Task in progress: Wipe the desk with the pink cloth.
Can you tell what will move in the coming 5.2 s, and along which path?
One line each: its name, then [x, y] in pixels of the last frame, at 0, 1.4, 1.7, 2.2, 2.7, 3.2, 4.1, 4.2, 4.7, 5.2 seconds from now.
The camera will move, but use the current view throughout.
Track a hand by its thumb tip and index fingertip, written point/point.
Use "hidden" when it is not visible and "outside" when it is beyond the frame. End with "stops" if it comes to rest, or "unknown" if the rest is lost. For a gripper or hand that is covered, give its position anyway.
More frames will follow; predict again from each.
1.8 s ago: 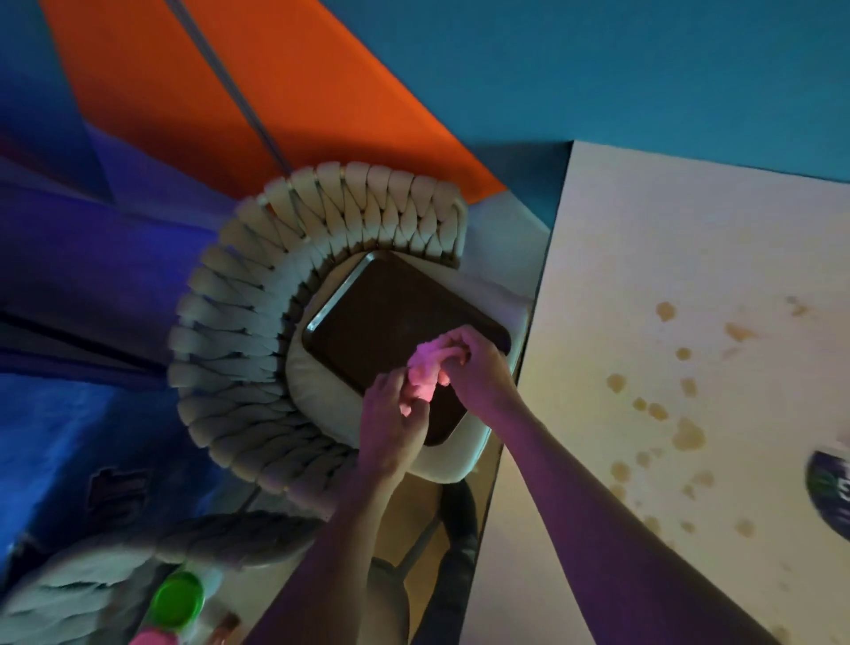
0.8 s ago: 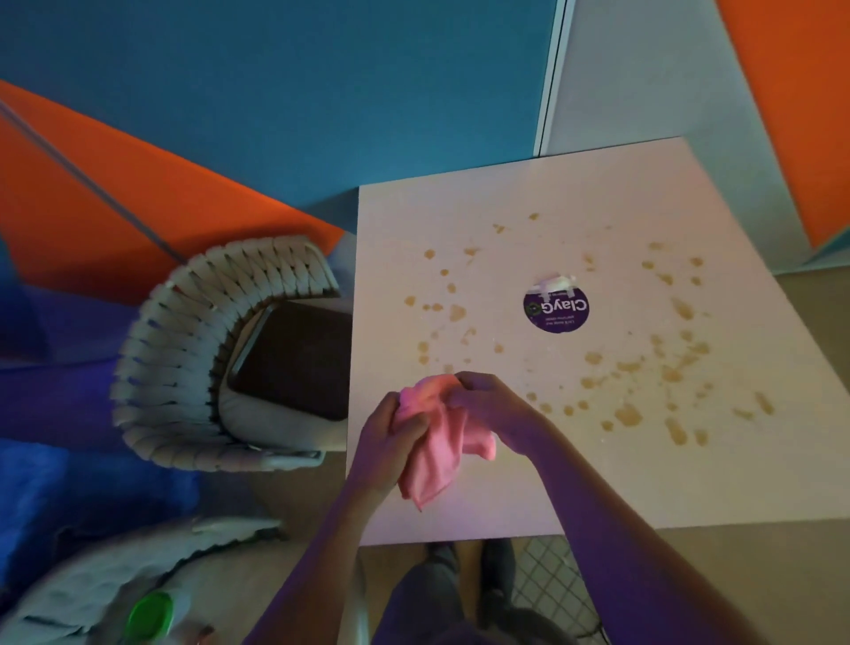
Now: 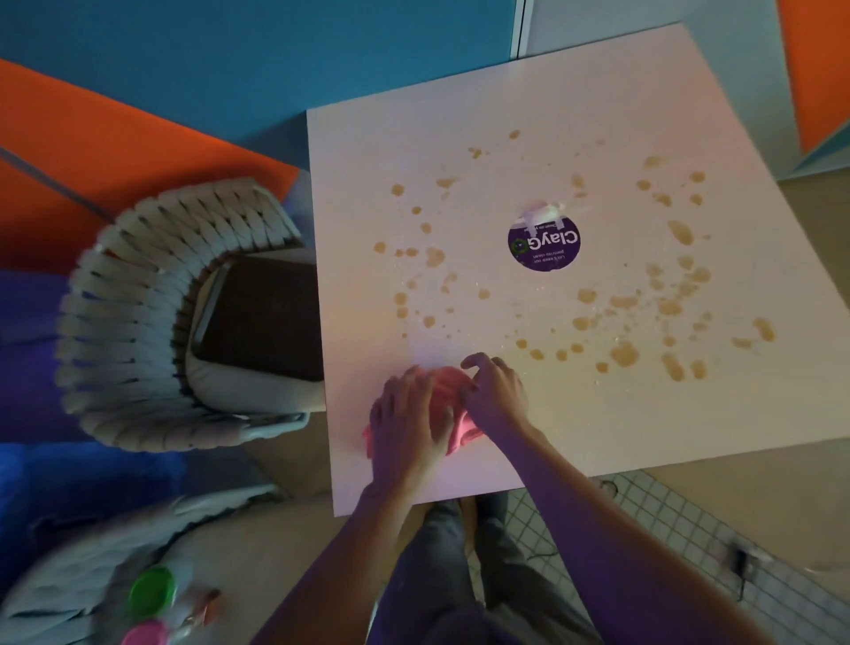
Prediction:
pink cloth: [428, 410] [469, 339] [450, 386] [437, 420] [445, 459] [479, 399] [364, 338] [365, 324] [375, 274] [464, 280]
left hand: [449, 406]/[433, 376] [498, 341]/[492, 318] [477, 396]/[482, 369] [460, 407]/[442, 387] [466, 463]/[460, 434] [511, 397]/[502, 371] [388, 332]/[376, 312] [385, 317]/[371, 299] [395, 267]/[381, 255] [495, 283]/[491, 259]
right hand: [467, 382]/[463, 366] [525, 367]/[529, 336] [523, 368]/[527, 335] [568, 408]/[555, 372] [568, 409]/[555, 372] [568, 406]/[557, 370] [529, 283]/[528, 260] [529, 266]/[531, 248] [522, 257]/[522, 241] [521, 258]/[523, 243]

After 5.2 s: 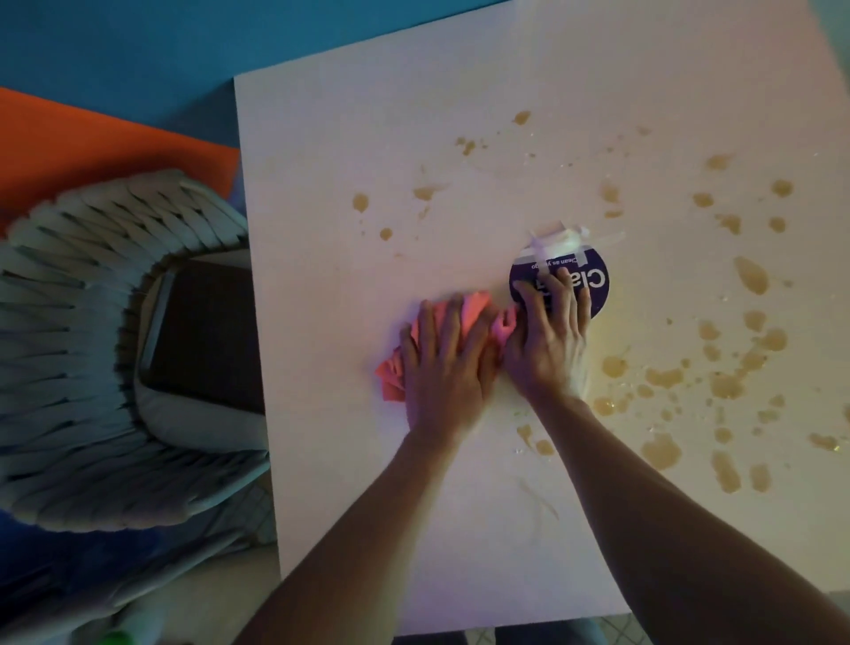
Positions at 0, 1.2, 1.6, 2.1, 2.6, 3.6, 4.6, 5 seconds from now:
pink cloth: [445, 344] [346, 354] [299, 259] [437, 232] [329, 224] [451, 194] [459, 167] [470, 118]
left hand: [489, 343]/[483, 308] [372, 348]/[362, 317] [322, 239]/[298, 223] [469, 234]/[464, 206] [352, 212]/[335, 199] [374, 206]/[367, 182] [372, 201]/[365, 178] [367, 205]/[363, 177]
right hand: [525, 309]/[528, 284] [524, 257]/[513, 230] [517, 237]/[514, 212] [517, 236]/[517, 208] [521, 236]/[515, 211] [524, 234]/[518, 210] [412, 176]/[416, 144] [428, 123]/[437, 93]

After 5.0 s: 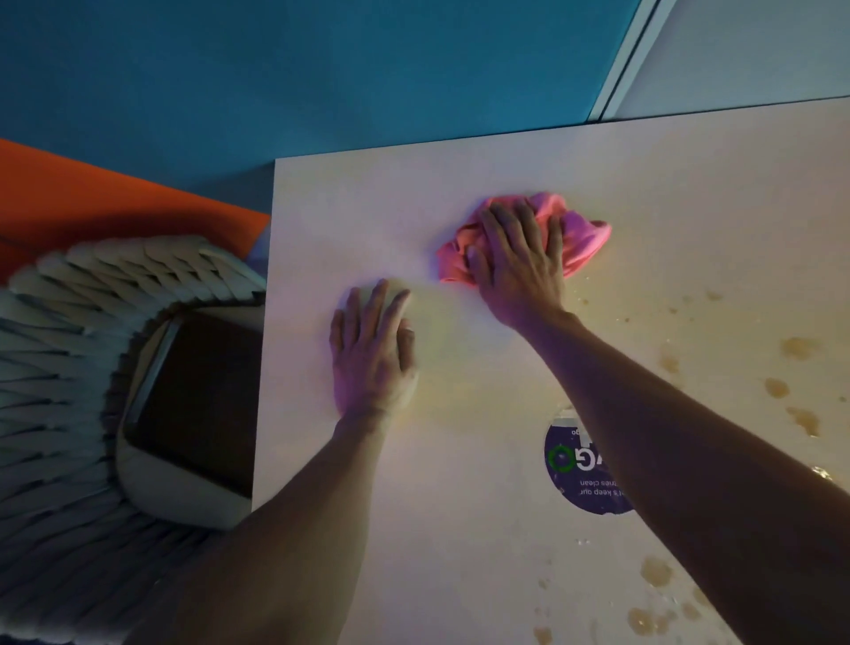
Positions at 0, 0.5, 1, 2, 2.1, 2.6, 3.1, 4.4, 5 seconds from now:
pink cloth: [522, 239] [574, 363] [595, 326] [704, 334] [723, 361] [716, 368] [730, 287] [838, 195] [789, 238]
left hand: [399, 328]/[398, 294] [395, 333]/[393, 297] [479, 304]/[460, 272] [481, 303]/[463, 270] [482, 306]/[464, 272] [494, 313]/[479, 278] [624, 284]/[595, 243] stops
right hand: [478, 250]/[491, 215] [535, 377]/[553, 338] [558, 330]/[572, 291] [664, 337]/[687, 298] [683, 359]/[710, 321] [681, 363]/[715, 324] [701, 291]/[714, 255] [812, 180]/[827, 147] [761, 241]/[768, 207]

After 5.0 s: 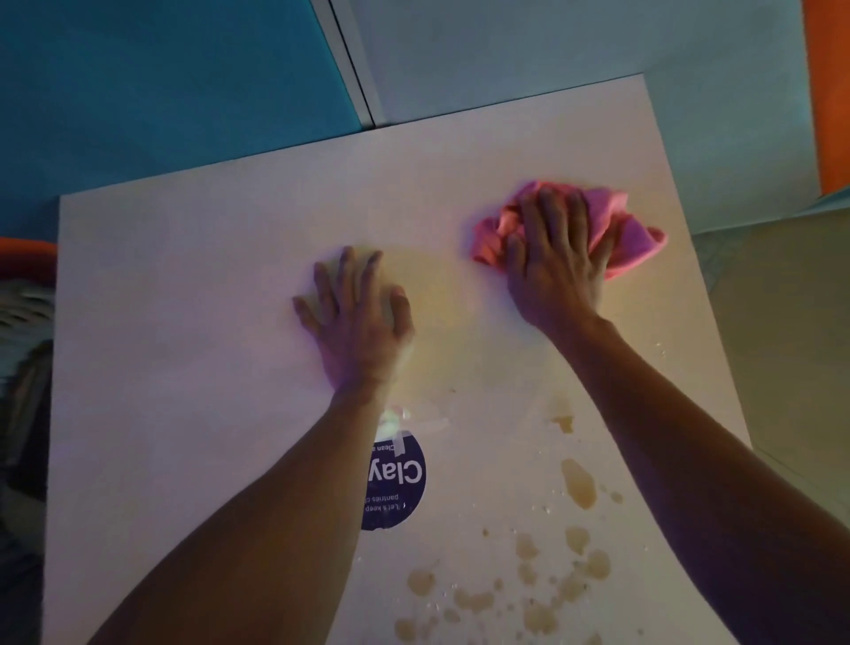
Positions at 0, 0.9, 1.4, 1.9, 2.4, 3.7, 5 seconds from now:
pink cloth: [566, 233] [591, 269] [651, 329] [625, 382] [617, 362] [623, 426] [662, 476]
left hand: [392, 298]/[370, 260] [389, 298]/[368, 263] [390, 297]/[370, 262] [390, 298]/[370, 262] [394, 304]/[371, 266] [434, 376]/[423, 335] [434, 380]/[423, 339]
right hand: [516, 243]/[530, 206] [533, 270]/[557, 234] [596, 327]/[614, 284] [576, 387]/[589, 341] [564, 356]/[585, 309] [566, 420]/[588, 374] [611, 467]/[632, 418]

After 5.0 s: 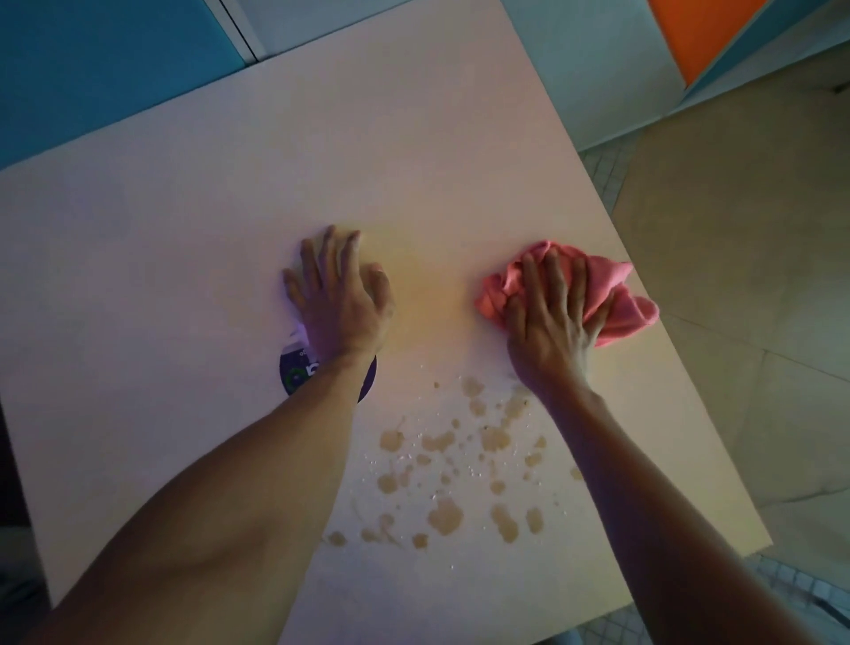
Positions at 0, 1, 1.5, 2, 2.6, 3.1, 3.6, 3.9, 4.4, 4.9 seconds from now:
pink cloth: [564, 294] [534, 326] [544, 345] [522, 389] [525, 406] [582, 360] [613, 401] [613, 376] [644, 378] [627, 389]
left hand: [366, 271]/[349, 240] [366, 331]/[351, 295] [363, 331]/[350, 296] [361, 332]/[349, 296] [363, 338]/[354, 310] [407, 322]/[395, 288] [405, 328]/[397, 295] [481, 318]/[474, 277] stops
right hand: [525, 300]/[534, 257] [490, 322]/[504, 278] [501, 351]/[506, 307] [482, 403]/[485, 360] [482, 419]/[486, 373] [536, 364]/[543, 318] [569, 404]/[578, 358] [568, 373]/[582, 328] [599, 365]/[623, 325] [578, 383]/[596, 337]

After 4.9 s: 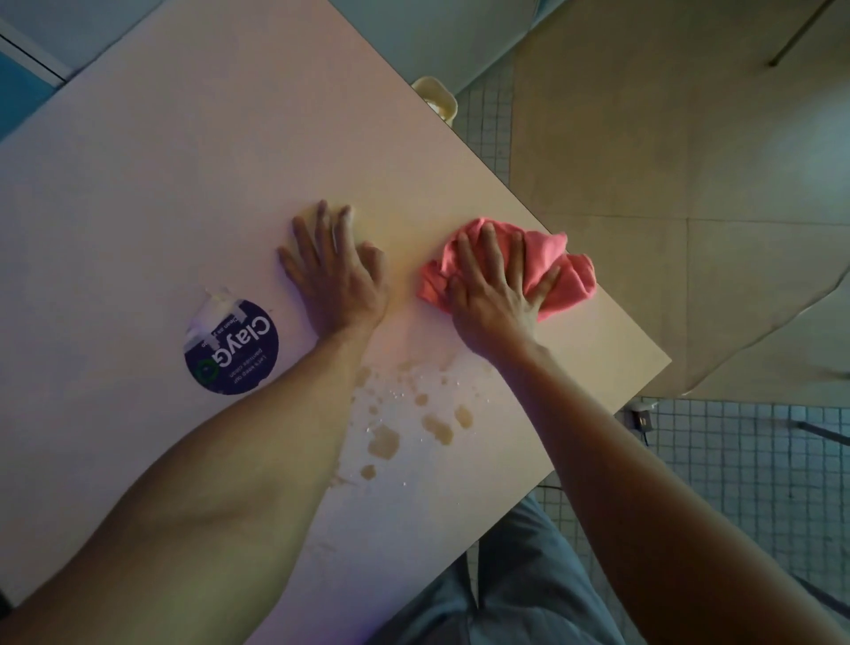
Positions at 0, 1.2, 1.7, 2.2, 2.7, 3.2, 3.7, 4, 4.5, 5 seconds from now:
pink cloth: [506, 271] [471, 298] [463, 351] [444, 369] [418, 348] [361, 380] [302, 368] [368, 374] [329, 407] [290, 446]
left hand: [363, 251]/[343, 217] [336, 295]/[323, 258] [278, 350]/[262, 319] [270, 348]/[261, 315] [258, 361]/[257, 329] [208, 421]/[194, 387] [207, 418]/[194, 387] [180, 447]/[168, 416] [168, 530]/[136, 509] [166, 534]/[136, 510]
right hand: [462, 281]/[466, 234] [425, 308]/[430, 263] [420, 355]/[427, 307] [407, 386]/[405, 337] [388, 372]/[376, 330] [334, 414]/[319, 376] [275, 404]/[258, 366] [344, 401]/[327, 360] [300, 437]/[284, 396] [279, 485]/[256, 450]

